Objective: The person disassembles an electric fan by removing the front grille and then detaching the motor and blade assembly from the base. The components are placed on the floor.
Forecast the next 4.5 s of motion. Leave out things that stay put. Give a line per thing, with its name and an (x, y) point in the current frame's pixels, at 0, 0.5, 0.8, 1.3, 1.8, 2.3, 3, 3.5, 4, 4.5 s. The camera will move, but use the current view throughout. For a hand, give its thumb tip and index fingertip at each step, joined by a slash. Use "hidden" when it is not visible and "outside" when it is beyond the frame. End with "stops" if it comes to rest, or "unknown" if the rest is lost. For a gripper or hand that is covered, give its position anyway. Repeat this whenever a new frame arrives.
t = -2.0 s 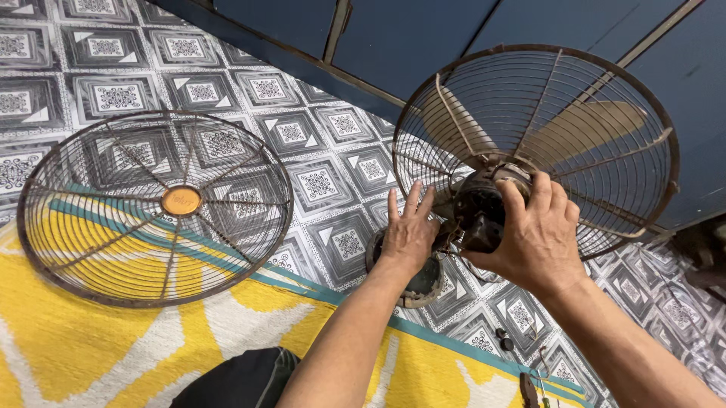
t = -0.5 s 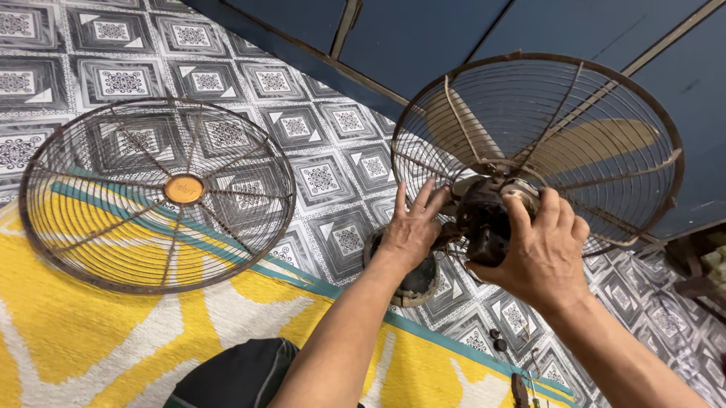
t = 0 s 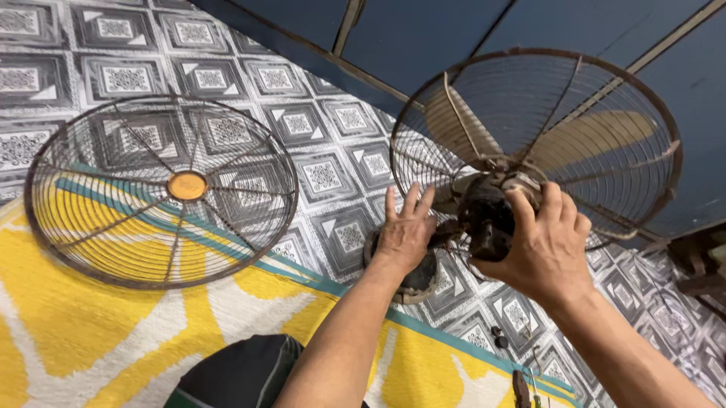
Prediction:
left hand: (419, 232)/(428, 229) (421, 230)/(426, 234) (423, 231)/(428, 232) (417, 233)/(424, 235) (422, 230)/(428, 233) (422, 228)/(433, 224) (411, 222)/(423, 220) (413, 223)/(418, 229) stops

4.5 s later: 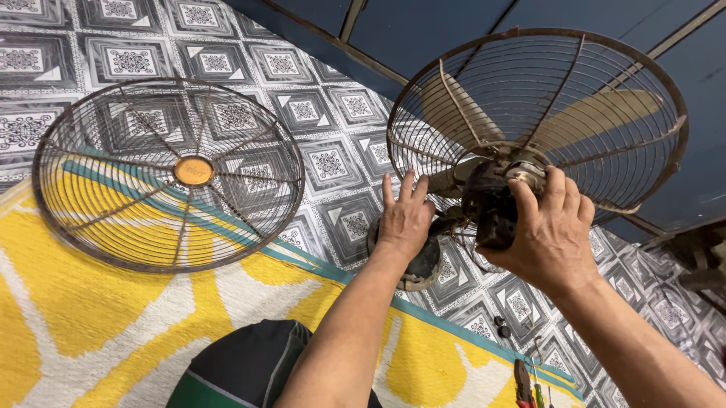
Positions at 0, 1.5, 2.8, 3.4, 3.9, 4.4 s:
left hand: (420, 211)/(421, 220) (416, 212)/(420, 222) (415, 212)/(422, 219) (417, 211)/(423, 217) (407, 203)/(417, 200) (412, 273)/(404, 259)

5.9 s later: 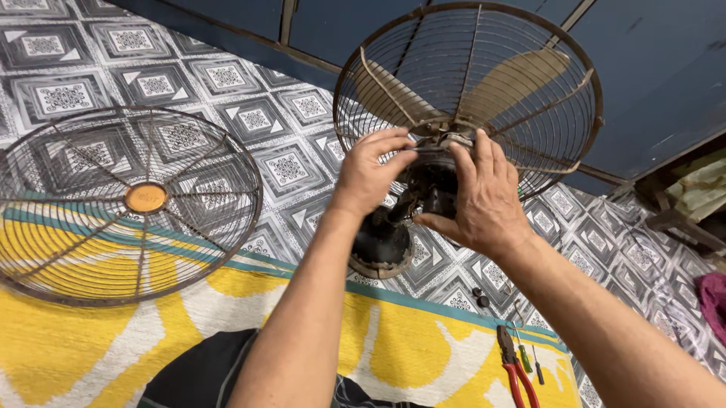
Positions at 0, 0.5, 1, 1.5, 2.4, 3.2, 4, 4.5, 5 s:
fan head with motor, blades and rear grille: (457, 129) (460, 130) (458, 128) (461, 126) (462, 139) (468, 141) stops
small dark bolt: hidden hidden hidden hidden (527, 251) (498, 291) (478, 292) stops
left hand: (416, 155)/(413, 144) (453, 165)/(450, 147) (462, 192)/(447, 132) (462, 231)/(456, 130) (459, 232)/(453, 131) (460, 233)/(453, 133) (458, 236)/(457, 138) (404, 176)/(374, 123) (378, 200)/(360, 164)
right hand: (421, 223)/(455, 143) (465, 169)/(472, 153) (470, 164)/(475, 153) (471, 164)/(474, 152) (536, 260)/(542, 252) (503, 294)/(507, 289) (474, 171)/(481, 148) (474, 163)/(481, 150) (476, 164)/(480, 152)

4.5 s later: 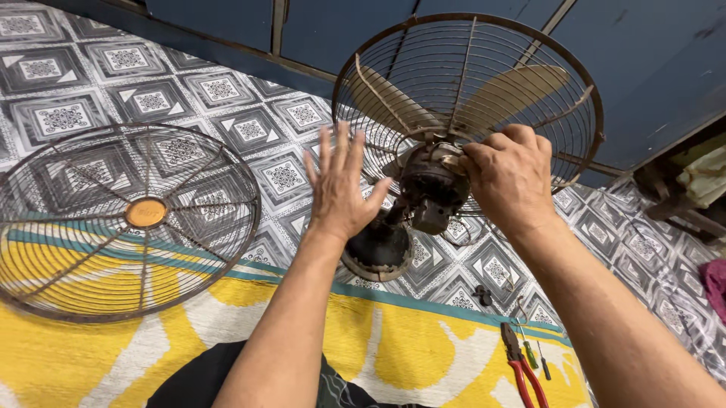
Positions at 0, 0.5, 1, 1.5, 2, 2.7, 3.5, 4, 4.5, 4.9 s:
fan head with motor, blades and rear grille: (456, 137) (455, 137) (452, 137) (448, 131) (440, 132) (456, 156) (440, 230) (425, 258) (456, 256) (456, 256)
round black fan base with post: (378, 244) (378, 244) (378, 244) (378, 244) (378, 243) (316, 219) (327, 206) (340, 205) (367, 208) (367, 208)
left hand: (393, 177)/(359, 126) (369, 203)/(349, 168) (377, 227)/(364, 196) (374, 231)/(371, 211) (376, 228)/(372, 208) (324, 213)/(327, 203) (343, 208)/(338, 207) (361, 209)/(355, 200) (385, 253)/(396, 217) (402, 292)/(408, 249)
right hand: (461, 161)/(468, 148) (463, 162)/(466, 149) (464, 164)/(466, 148) (459, 165)/(465, 148) (457, 163)/(464, 154) (491, 172)/(496, 164) (483, 220)/(482, 222) (468, 239)/(466, 244) (509, 259)/(512, 227) (506, 317)/(518, 282)

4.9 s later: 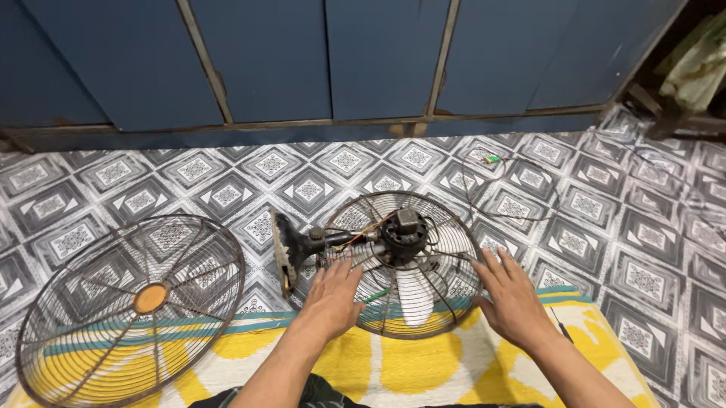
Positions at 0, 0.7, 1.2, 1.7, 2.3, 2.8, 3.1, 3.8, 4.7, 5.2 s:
round black fan base with post: (301, 248) (301, 248) (301, 248) (288, 241) (271, 243) (246, 256) (241, 258) (263, 261) (271, 255) (271, 255)
left hand: (362, 307)/(359, 264) (362, 317)/(358, 294) (325, 256)/(331, 231) (319, 246)/(320, 232) (297, 255)/(299, 242) (280, 252)/(272, 227) (277, 258)/(277, 230) (273, 254)/(272, 229) (262, 199)/(236, 172) (334, 297)/(331, 264)
right hand: (476, 299)/(476, 262) (454, 300)/(454, 260) (419, 265)/(419, 220) (407, 245)/(398, 208) (414, 245)/(406, 217) (414, 245)/(407, 216) (409, 244)/(405, 215) (409, 245)/(407, 219) (444, 251)/(447, 201) (471, 303)/(490, 254)

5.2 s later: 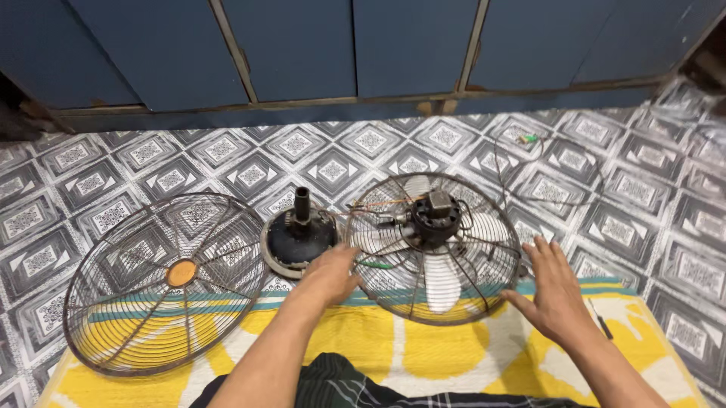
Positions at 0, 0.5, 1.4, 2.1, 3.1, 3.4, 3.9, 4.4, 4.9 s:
green-handled screwdriver: (575, 304) (575, 304) (575, 304) (575, 304) (575, 304) (575, 304) (584, 287) (536, 241) (443, 220)
left hand: (360, 278)/(357, 246) (356, 279)/(351, 251) (391, 317)/(371, 262) (398, 305)/(375, 262) (359, 266)/(360, 210) (362, 267)/(350, 211) (365, 269)/(354, 216) (367, 273)/(358, 220) (347, 251)/(362, 206)
right hand: (502, 288)/(524, 238) (491, 293)/(504, 245) (443, 325)/(458, 269) (451, 319)/(458, 270) (577, 291)/(588, 260) (587, 325)/(598, 311) (603, 300)/(612, 293) (580, 245)/(586, 235) (516, 217)/(518, 202)

